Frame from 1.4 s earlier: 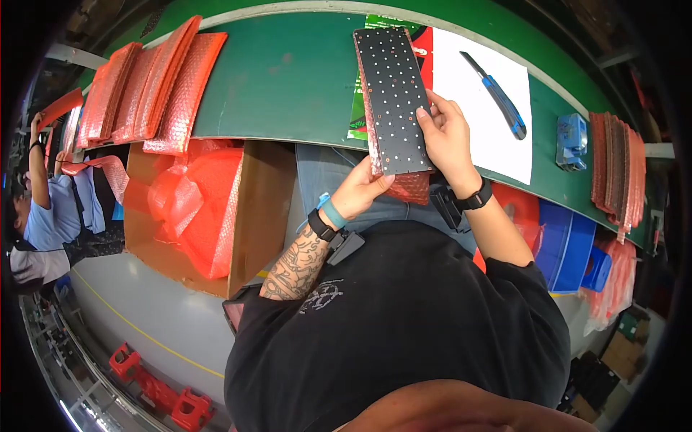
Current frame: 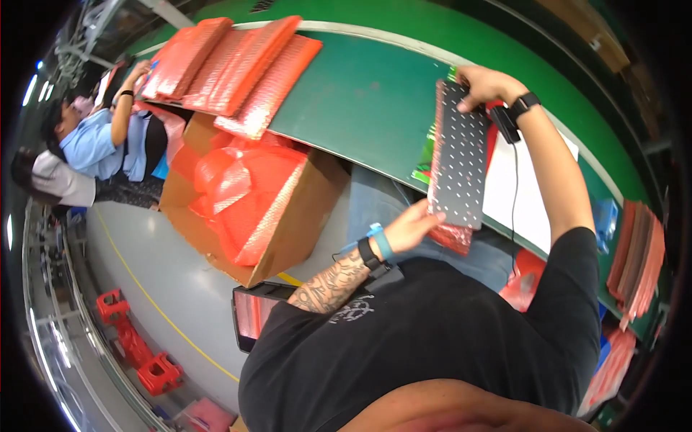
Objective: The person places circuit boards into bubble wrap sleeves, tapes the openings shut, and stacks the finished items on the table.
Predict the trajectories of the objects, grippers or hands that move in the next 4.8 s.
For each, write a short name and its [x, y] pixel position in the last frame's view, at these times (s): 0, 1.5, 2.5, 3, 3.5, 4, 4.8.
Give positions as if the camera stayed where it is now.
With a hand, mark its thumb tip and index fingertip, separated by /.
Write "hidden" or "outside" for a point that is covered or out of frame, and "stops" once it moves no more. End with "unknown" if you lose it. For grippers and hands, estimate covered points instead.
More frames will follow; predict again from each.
stack of circuit boards in red bubble wrap: [458, 157] [542, 231] [546, 231] [571, 230] [566, 142] [549, 100] [472, 145]
left hand: [444, 215]/[452, 201] [452, 253]/[464, 223] [460, 250]/[468, 221] unknown

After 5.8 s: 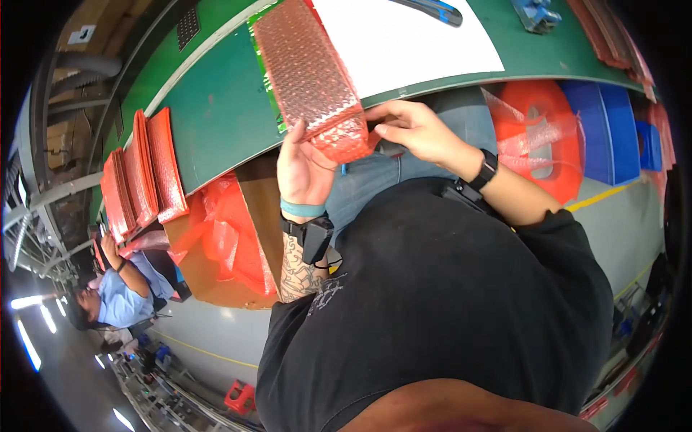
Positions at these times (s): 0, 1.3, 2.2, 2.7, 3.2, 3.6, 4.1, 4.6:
stack of circuit boards in red bubble wrap: [308, 73] [317, 72] [317, 72] [314, 70] [312, 64] [307, 59] [312, 61] [315, 67]
left hand: [295, 122]/[315, 100] [316, 123]/[335, 105] [337, 135]/[333, 125] [318, 127]/[337, 127] [322, 116]/[343, 115] [316, 120]/[336, 124] [324, 117]/[341, 121] [328, 122]/[344, 127]
right hand: [378, 127]/[366, 110] [364, 126]/[377, 127] [368, 120]/[364, 121] [367, 100]/[369, 127] [362, 105]/[363, 127] [372, 154]/[385, 150] [376, 162]/[371, 150] [418, 168]/[411, 156]

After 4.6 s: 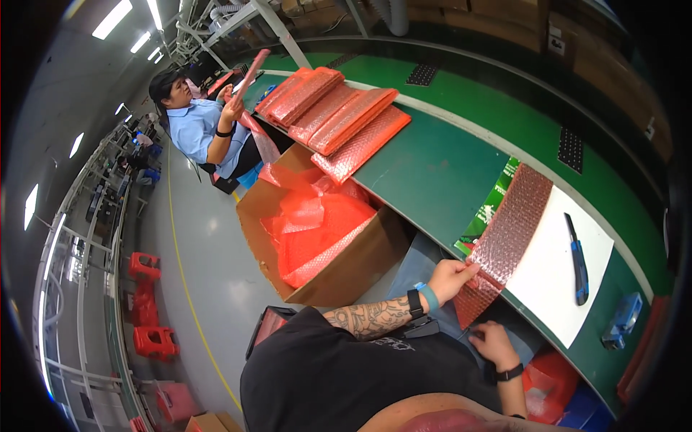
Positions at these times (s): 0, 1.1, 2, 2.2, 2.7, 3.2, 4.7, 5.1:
stack of circuit boards in red bubble wrap: [508, 232] [515, 230] [509, 227] [503, 243] [516, 215] [507, 222] [516, 228] [519, 222]
blue and black utility knife: [577, 261] [577, 261] [577, 261] [577, 261] [577, 261] [574, 234] [553, 287] [550, 284]
black circuit board with white dots: [570, 149] [589, 157] [563, 133] [482, 132] [415, 155] stops
left hand: [475, 266]/[477, 278] [475, 274]/[464, 288] [471, 269]/[465, 282] [481, 258]/[470, 275] [490, 258]/[484, 261] [472, 263]/[460, 277] [497, 259]/[503, 243] [486, 259]/[496, 241]
right hand: [471, 342]/[476, 332] [581, 159]/[596, 161] [574, 142]/[577, 141] [495, 142]/[501, 139] [421, 171]/[425, 169] [562, 233]/[560, 233] [555, 289]/[556, 282] [521, 269]/[523, 261]

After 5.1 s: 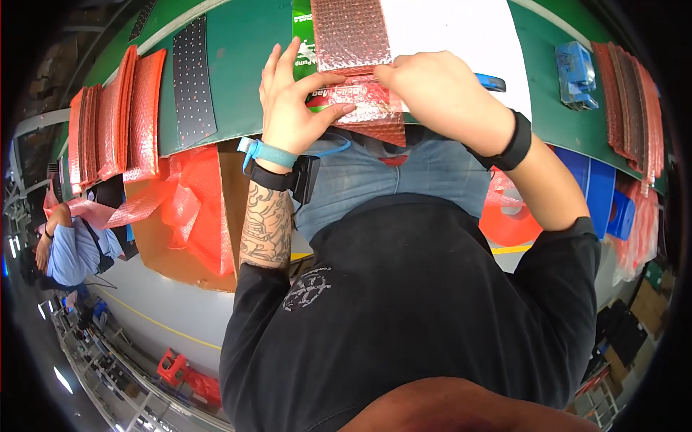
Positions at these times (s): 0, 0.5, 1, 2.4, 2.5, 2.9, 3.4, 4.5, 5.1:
stack of circuit boards in red bubble wrap: [353, 38] [351, 39] [349, 40] [342, 8] [337, 9] [346, 6] [336, 9] [341, 27] [343, 45]
blue and black utility knife: [454, 79] [442, 82] [467, 89] [494, 44] stops
left hand: [348, 105]/[340, 78] [350, 109]/[339, 77] [346, 111]/[336, 76] [368, 109]/[363, 80] [371, 108]/[365, 79] [379, 115]/[373, 82] [358, 100]/[352, 86] [358, 123]/[353, 106] [342, 127]/[349, 123]
right hand: [399, 86]/[394, 76] [389, 92]/[382, 83] [424, 99]/[416, 90] [586, 90]/[583, 99] [588, 94]/[586, 102] [590, 97]/[589, 100] [386, 39]/[387, 19] outside outside

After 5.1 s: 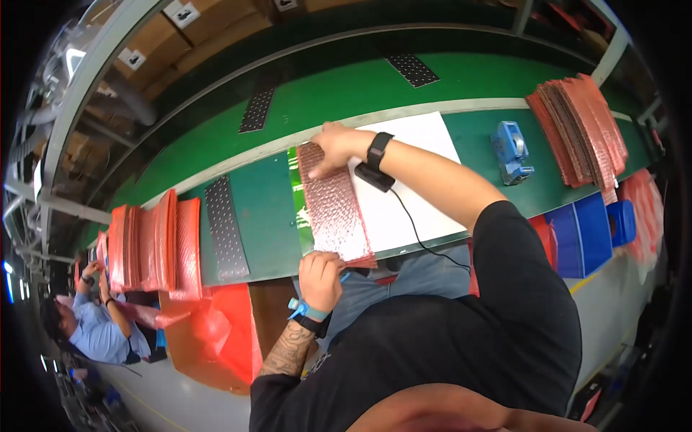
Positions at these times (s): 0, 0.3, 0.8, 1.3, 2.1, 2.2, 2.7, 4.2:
stack of circuit boards in red bubble wrap: [334, 205] [341, 196] [333, 194] [329, 200] [336, 190] stops
black circuit board with white dots: [412, 70] [435, 70] [431, 53] [264, 196] [265, 207] stops
black circuit board with white dots: [256, 109] [256, 109] [256, 109] [256, 109] [310, 85] [318, 92] [344, 70] [193, 235]
left hand: [341, 268]/[345, 266] [344, 266]/[347, 263] [349, 260]/[347, 257] [348, 262]/[348, 256] [344, 264]/[350, 258] [343, 267]/[349, 258] [348, 259]/[351, 252] [344, 256]/[346, 248]
right hand: [318, 162]/[324, 131] [420, 70]/[434, 66] [438, 47]/[440, 49] [286, 195]/[289, 192] [305, 74]/[327, 74] [313, 93]/[336, 81] [351, 62]/[353, 63] [377, 267]/[375, 266]

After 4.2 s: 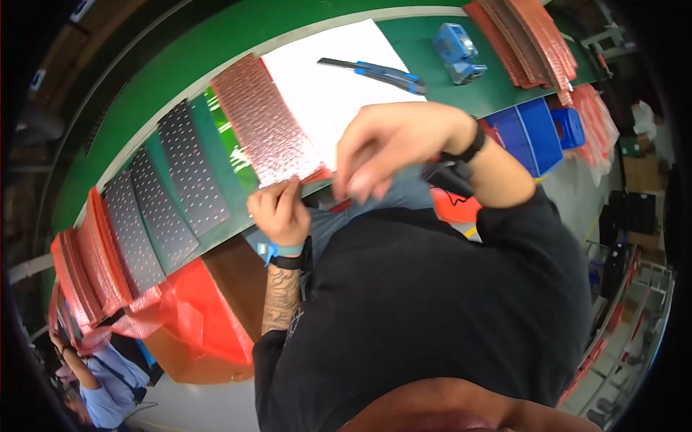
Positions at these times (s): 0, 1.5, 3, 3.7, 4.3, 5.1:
stack of circuit boards in red bubble wrap: [265, 121] [274, 124] hidden [276, 121] [275, 143] [255, 122]
right hand: [349, 182]/[343, 183] [490, 68]/[485, 73] [485, 78]/[483, 81] [482, 87]/[479, 94] [337, 177]/[346, 167] [310, 169]/[311, 159]

